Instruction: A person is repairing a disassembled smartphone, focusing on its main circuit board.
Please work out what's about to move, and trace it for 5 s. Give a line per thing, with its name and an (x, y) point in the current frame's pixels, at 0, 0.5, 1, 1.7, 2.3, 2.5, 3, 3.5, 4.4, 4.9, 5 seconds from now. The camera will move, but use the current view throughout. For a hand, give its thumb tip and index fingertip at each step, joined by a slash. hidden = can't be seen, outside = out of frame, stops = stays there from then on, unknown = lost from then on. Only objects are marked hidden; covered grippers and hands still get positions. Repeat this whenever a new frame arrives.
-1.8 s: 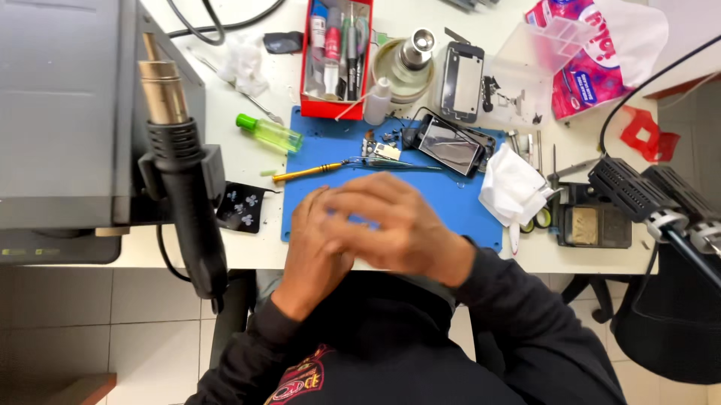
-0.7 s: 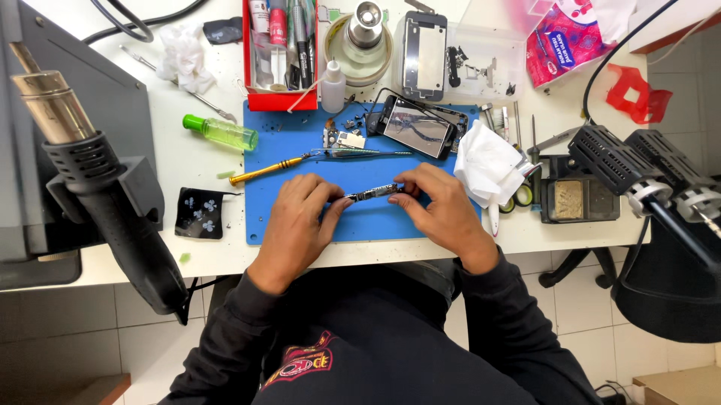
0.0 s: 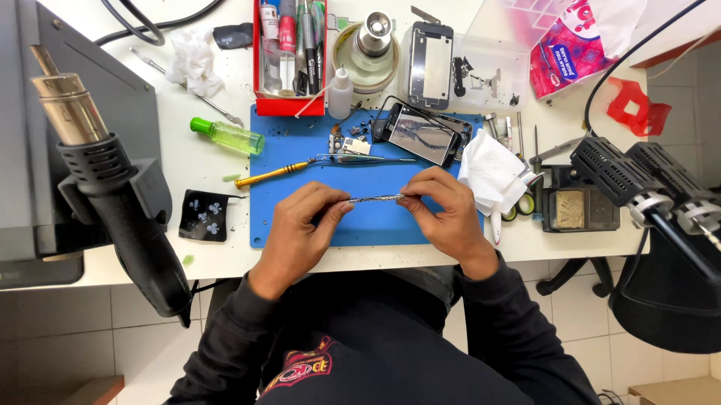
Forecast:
phone logic board: (375, 198) (369, 199) (358, 194) (353, 196) (357, 196) (356, 195) (359, 195) (358, 202) stops
long silver metal shield plate: (356, 146) (356, 146) (356, 146) (356, 146) (379, 178) (380, 179) (385, 175) (399, 170) (394, 171) (381, 191) (375, 197)
left hand: (349, 202)/(352, 200) (343, 201)/(350, 197) (334, 194)/(335, 188) (339, 205)/(338, 189) (337, 209)/(335, 188) (336, 206)/(334, 182) (341, 209)/(337, 183) (338, 220)/(338, 208) (345, 213)/(344, 204) stops
right hand: (400, 193)/(399, 192) (396, 198)/(393, 197) (374, 149)/(370, 148) (364, 146)/(368, 141) (384, 180)/(384, 177) (385, 187)/(383, 175) (394, 181)/(385, 169) (406, 170)/(405, 167) (402, 175)/(400, 169) (386, 192)/(382, 190) (382, 198)/(378, 196)

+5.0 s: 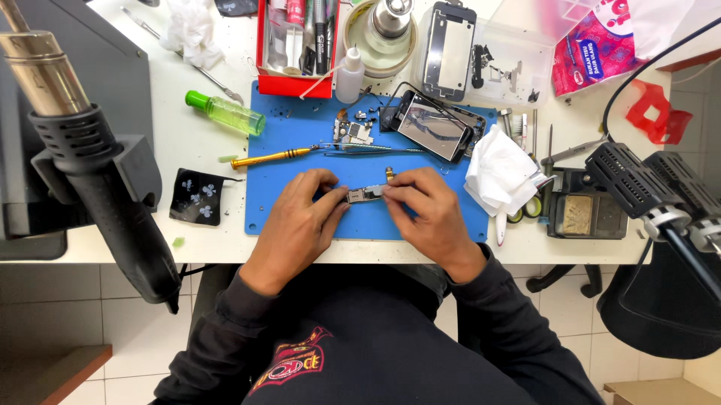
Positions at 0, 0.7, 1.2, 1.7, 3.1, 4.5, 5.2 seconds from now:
phone logic board: (364, 195) (361, 195) (360, 195) (356, 196) (357, 199) (345, 200) (366, 200)
long silver metal shield plate: (380, 190) (376, 190) (375, 193) (389, 182) (396, 183) (335, 199) (395, 181)
left hand: (346, 201)/(346, 191) (346, 201)/(343, 191) (346, 201)/(345, 191) (325, 209)/(336, 185) (323, 210)/(325, 194) (322, 207)/(320, 197) (349, 211)/(350, 189)
right hand: (387, 192)/(384, 190) (385, 195)/(381, 183) (382, 197)/(379, 188) (393, 191)/(389, 177) (400, 191)/(399, 177) (343, 203)/(342, 195) (400, 186)/(398, 175)

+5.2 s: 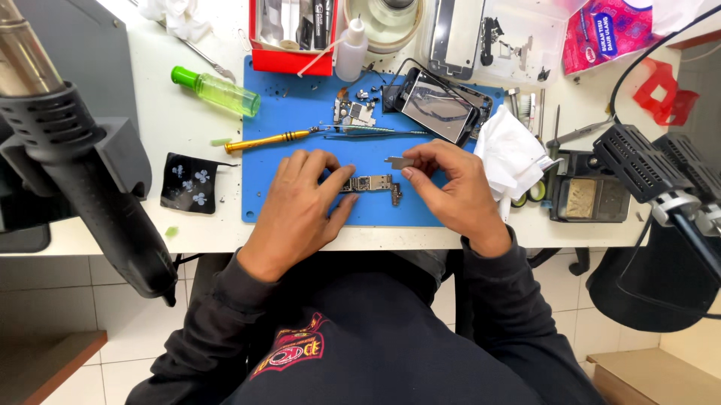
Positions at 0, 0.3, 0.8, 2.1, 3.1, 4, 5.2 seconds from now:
phone logic board: (370, 183) (378, 170) (349, 147) (367, 161) (366, 170) (375, 156) (359, 174)
long silver metal shield plate: (400, 163) (419, 152) (397, 155) (362, 146) (365, 151) (376, 142) (358, 161)
left hand: (351, 195)/(353, 172) (362, 184)/(355, 169) (349, 156)/(354, 157) (370, 167)/(371, 151) (361, 155)/(370, 168) (374, 145)/(381, 157) (355, 164)/(354, 166)
right hand: (404, 169)/(403, 157) (425, 161)/(427, 146) (407, 161)/(405, 150) (371, 150)/(372, 146) (368, 156)/(366, 146) (387, 132)/(379, 142) (358, 174)/(358, 183)

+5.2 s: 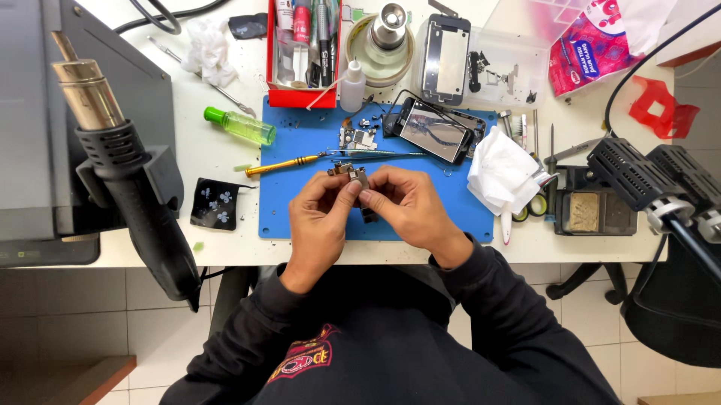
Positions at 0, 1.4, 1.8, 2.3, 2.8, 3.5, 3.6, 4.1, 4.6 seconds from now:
phone logic board: (360, 191) (336, 177) (336, 174) (344, 154) stops
long silver metal shield plate: (359, 180) (332, 168) (329, 166) (334, 148) (331, 145) stops
small silver metal shield cover: (364, 138) (356, 139) (356, 145) (386, 154) (377, 158) (375, 161) (375, 160) (372, 167) (364, 161)
left hand: (356, 182)/(357, 185) (329, 169)/(334, 172) (329, 169)/(329, 169) (340, 156)/(332, 153) (337, 155)/(328, 150) stops
right hand: (359, 191)/(359, 199) (364, 139)/(359, 134) (363, 144)/(361, 141) (391, 160)/(391, 149) (389, 160)/(382, 149) (386, 162)/(380, 150) (385, 162)/(380, 150) (384, 156)/(381, 148) (366, 171)/(368, 147)

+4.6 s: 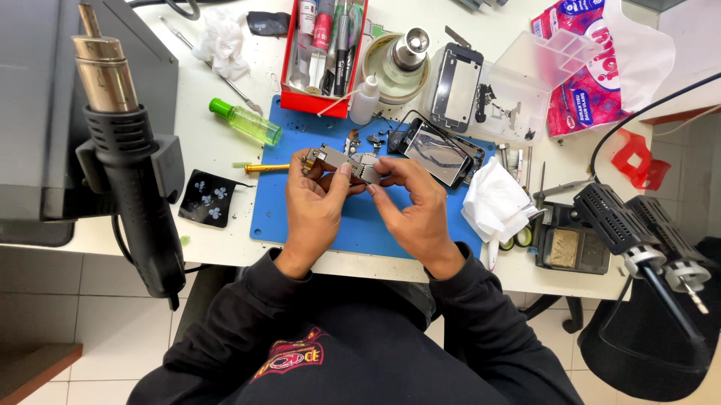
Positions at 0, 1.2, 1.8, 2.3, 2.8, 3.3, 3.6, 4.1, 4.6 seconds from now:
phone logic board: (347, 164) (344, 163) (344, 168) (355, 169) (356, 184) (355, 194) (349, 190) (351, 186) (350, 195)
long silver metal shield plate: (337, 159) (338, 161) (337, 165) (351, 168) (352, 183) (351, 195) hidden hidden hidden
left hand: (346, 168)/(334, 155) (368, 174)/(363, 179) (370, 178)/(367, 180) (370, 180)/(371, 187) (367, 184)/(372, 190) (369, 196)/(374, 198) (360, 191)/(369, 198) (348, 193)/(341, 168) (345, 195)/(334, 157)
right hand: (372, 185)/(378, 162) (379, 182)/(373, 175) (384, 178)/(377, 173) (378, 175)/(374, 172) (373, 194)/(373, 191) (369, 199)/(368, 207) (373, 197)/(367, 210) (380, 194)/(376, 190) (378, 154)/(370, 152)

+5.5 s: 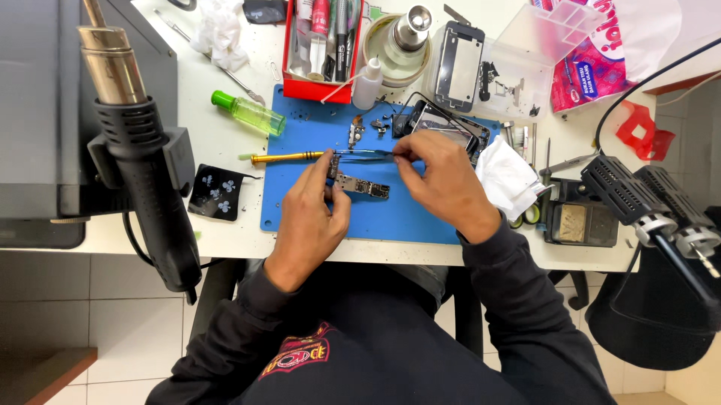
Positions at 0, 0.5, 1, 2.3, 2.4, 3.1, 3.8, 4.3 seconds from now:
phone logic board: (358, 185) (373, 190) (403, 195) (403, 195) (403, 195) (403, 195) (403, 195) (367, 194)
metal shield plate with black side: (394, 156) (387, 164) (388, 171) (386, 176) (387, 175) (379, 181) (357, 183) (354, 183)
left hand: (332, 187)/(331, 153) (328, 180)/(331, 155) (385, 183)/(376, 179) (372, 174)/(376, 183) (374, 174)/(378, 182) (364, 172)/(368, 184) (344, 178)/(344, 190) (339, 176)/(343, 190)
right hand: (399, 156)/(394, 155) (401, 164)/(400, 166) (398, 171)/(396, 180) (390, 181)/(393, 191) (389, 181)/(393, 191) (389, 183)/(391, 193) (368, 190)/(368, 194) (364, 189)/(362, 183)

